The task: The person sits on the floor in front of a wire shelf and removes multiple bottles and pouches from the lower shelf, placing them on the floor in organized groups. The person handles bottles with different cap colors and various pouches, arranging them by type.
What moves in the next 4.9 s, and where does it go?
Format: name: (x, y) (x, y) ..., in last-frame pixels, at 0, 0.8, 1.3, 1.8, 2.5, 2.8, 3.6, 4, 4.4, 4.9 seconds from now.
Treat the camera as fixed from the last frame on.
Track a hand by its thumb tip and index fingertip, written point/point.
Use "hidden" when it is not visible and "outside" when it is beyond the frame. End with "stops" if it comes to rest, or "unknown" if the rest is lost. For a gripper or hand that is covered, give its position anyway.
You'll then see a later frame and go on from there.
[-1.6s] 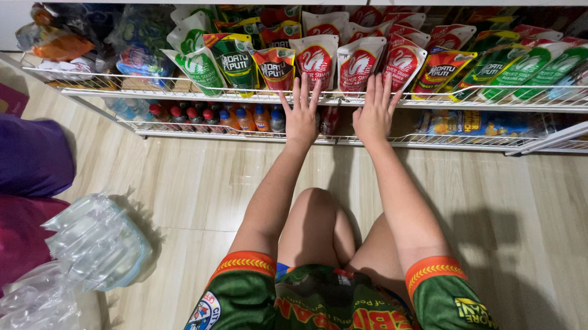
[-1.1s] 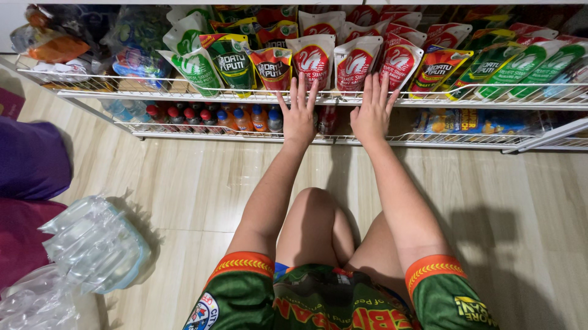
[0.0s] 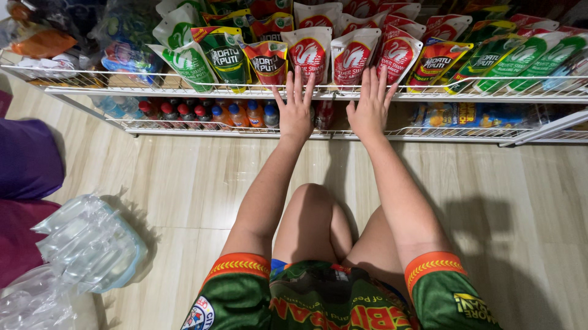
red drink bottle with black cap: (323, 115) (323, 115) (323, 115) (323, 115) (323, 115) (330, 128) (303, 135) (291, 150) (300, 156) (297, 165)
red drink bottle with black cap: hidden hidden hidden hidden hidden hidden hidden hidden (325, 124) (299, 157)
left hand: (304, 109)/(310, 72) (272, 124)/(266, 94) (257, 201)/(225, 175) (257, 217)/(224, 191) (258, 212)/(234, 184) (281, 179)/(272, 155) (304, 149)/(303, 132) (298, 162)/(292, 153) (306, 174)/(304, 163) (299, 186)/(299, 172)
right hand: (351, 104)/(369, 70) (309, 109)/(312, 81) (272, 98)/(264, 75) (213, 38)/(197, 14) (286, 137)/(279, 131) (325, 122)/(339, 117) (305, 160)/(312, 144) (321, 104)/(323, 106) (327, 129)/(327, 120) (298, 156)/(298, 144)

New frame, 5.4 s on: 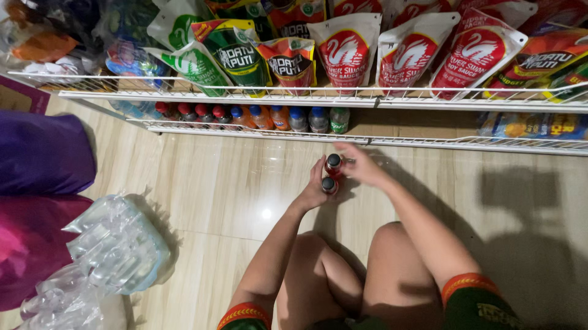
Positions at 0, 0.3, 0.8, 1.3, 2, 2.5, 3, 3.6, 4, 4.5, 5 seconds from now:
red drink bottle with black cap: (328, 186) (329, 182) (346, 201) stops
red drink bottle with black cap: (334, 164) (334, 164) (334, 164) (335, 162) (348, 180) stops
red drink bottle with black cap: hidden hidden hidden (382, 132) (355, 162) (355, 171) (352, 161) stops
clear Sprite bottle with green cap: hidden hidden hidden hidden hidden hidden hidden hidden (367, 99) (316, 167) (312, 170)
left hand: (338, 195)/(323, 155) (341, 188)/(321, 152) (329, 192)/(316, 153) (342, 165)/(335, 150) (352, 190)/(347, 171) (361, 196)/(342, 174) (344, 136)/(332, 114) (326, 139)/(318, 115) (324, 156)/(314, 129) (316, 176)/(309, 154) (312, 176)/(311, 159)
right hand: (344, 166)/(337, 145) (376, 75)/(380, 68) (377, 79)/(380, 71) (383, 140)/(391, 131) (350, 164)/(353, 152) (347, 166)/(352, 154) (372, 59)/(381, 53) (373, 62)/(382, 56) (365, 104)/(373, 98) (312, 172)/(311, 161) (317, 170)/(311, 159)

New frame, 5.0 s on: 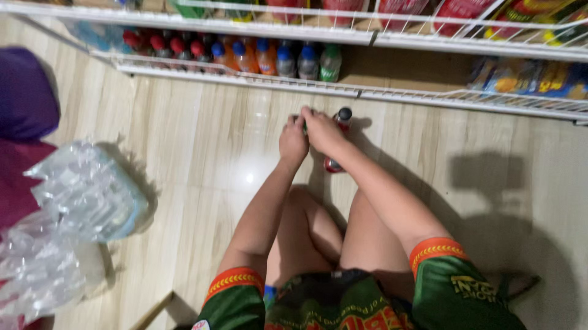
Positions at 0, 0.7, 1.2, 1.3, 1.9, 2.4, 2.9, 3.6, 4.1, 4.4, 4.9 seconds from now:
clear Sprite bottle with green cap: (304, 126) (313, 116) hidden hidden hidden (314, 123) (315, 113) (309, 126) stops
clear Sprite bottle with green cap: (330, 64) (330, 64) (330, 64) (330, 64) (330, 64) (329, 68) (336, 61) (323, 108) (319, 105) stops
left hand: (304, 133)/(304, 115) (316, 123)/(306, 100) (331, 103)/(323, 76) (335, 93)/(329, 66) (331, 97)/(327, 74) (309, 107)/(308, 85) (315, 117)/(318, 106) (283, 123)/(289, 109) (315, 138)/(305, 111) (302, 134)/(299, 111) (284, 126)/(281, 107)
right hand: (310, 126)/(305, 113) (334, 108)/(335, 105) (353, 94)/(355, 87) (361, 84)/(363, 78) (359, 83)/(360, 76) (334, 69)/(329, 45) (340, 66)/(337, 49) (312, 126)/(305, 115) (309, 113)/(308, 109) (332, 58)/(335, 50) (330, 70)/(335, 54)

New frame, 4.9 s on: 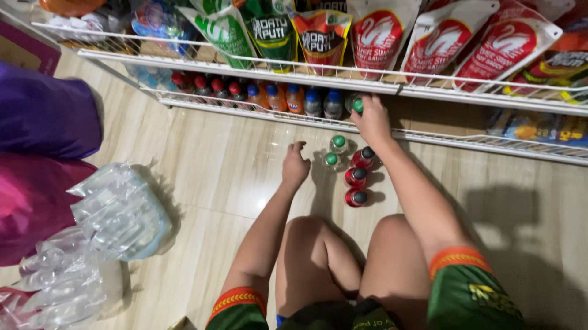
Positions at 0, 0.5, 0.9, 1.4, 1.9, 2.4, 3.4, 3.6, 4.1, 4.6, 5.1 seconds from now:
clear Sprite bottle with green cap: (356, 105) (322, 185) (322, 174) (336, 182) stops
clear Sprite bottle with green cap: hidden hidden hidden hidden hidden (357, 124) (304, 168) (306, 167) (321, 163) stops
clear Sprite bottle with green cap: hidden hidden hidden hidden hidden (364, 102) hidden hidden (324, 147) stops
left hand: (306, 161)/(304, 144) (303, 181)/(306, 166) (304, 161)/(310, 146) (319, 116)/(319, 100) (321, 113)/(318, 99) (336, 149)/(330, 117) (315, 182)/(303, 165) (317, 180)/(303, 159) (304, 148)/(303, 144) (310, 147)/(311, 143) (317, 148)/(317, 143)
right hand: (351, 114)/(356, 100) (326, 187)/(323, 180) (328, 172)/(327, 167) (367, 52)/(372, 52) (362, 56)/(367, 56) (367, 107)/(381, 97) (312, 147)/(313, 142) (311, 147)/(313, 141) (336, 146)/(342, 128) (362, 156)/(363, 148) (346, 149)/(347, 133)

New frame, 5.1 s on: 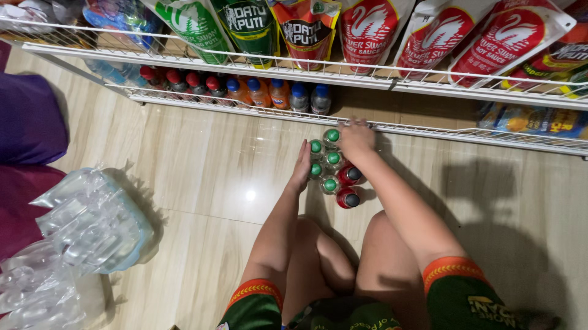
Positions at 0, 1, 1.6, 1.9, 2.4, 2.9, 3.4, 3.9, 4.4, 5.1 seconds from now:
dark cola bottle with blue cap: (299, 98) (299, 98) hidden hidden hidden hidden hidden (289, 185) stops
dark cola bottle with blue cap: (321, 100) (318, 95) hidden hidden hidden hidden hidden (301, 190) (305, 188) (305, 188)
dark cola bottle with blue cap: hidden hidden hidden hidden (280, 118) (283, 158) (284, 163) (282, 167) (281, 168) hidden
dark cola bottle with blue cap: hidden hidden hidden hidden (304, 120) (298, 156) (298, 159) (296, 167) stops
left hand: (308, 145)/(306, 140) (302, 113)/(293, 92) (306, 80)/(305, 80) (301, 87)/(300, 88) (281, 122)/(263, 106) (290, 165)/(272, 153) (291, 175)/(277, 154) (292, 182)/(273, 161) (275, 171)/(275, 159) (316, 58)/(313, 47)
right hand: (337, 146)/(339, 129) (314, 101)/(316, 76) (311, 65)/(318, 56) (324, 84)/(332, 85) (301, 123)/(314, 112) (293, 159)/(304, 151) (295, 162)/(304, 155) (295, 170)/(303, 163) (293, 173)/(302, 166) (340, 51)/(345, 50)

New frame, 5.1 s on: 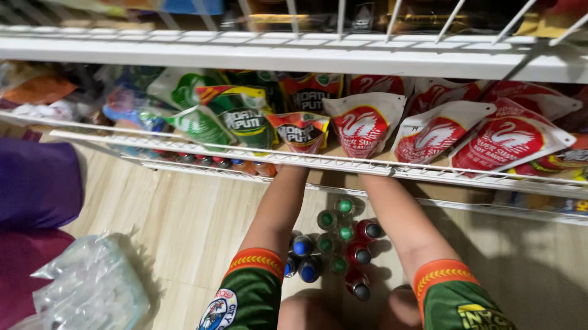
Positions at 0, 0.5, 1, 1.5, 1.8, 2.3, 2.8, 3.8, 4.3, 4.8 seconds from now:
dark cola bottle with blue cap: hidden hidden (290, 157) (271, 200) (276, 198) (277, 203) stops
dark cola bottle with blue cap: hidden hidden (332, 173) (291, 224) (296, 222) stops
orange soda bottle with blue cap: (281, 163) (281, 163) (281, 163) (281, 163) (281, 163) (281, 163) (281, 163) (272, 165) (257, 247) (271, 252)
left hand: (319, 129)/(316, 119) (319, 134)/(314, 118) (310, 170)/(299, 160) (275, 206)/(266, 205) (281, 209)/(273, 201) (274, 210)/(257, 197) (251, 235)/(237, 223) (248, 265)/(224, 227) stops
right hand: (342, 125)/(347, 123) (347, 126)/(352, 124) (342, 157)/(353, 154) (290, 206)/(297, 194) (289, 204)/(297, 195) (291, 195)/(304, 179) (307, 192)/(311, 177) (259, 175)/(259, 165) (250, 257)/(245, 247) (260, 187)/(260, 171)

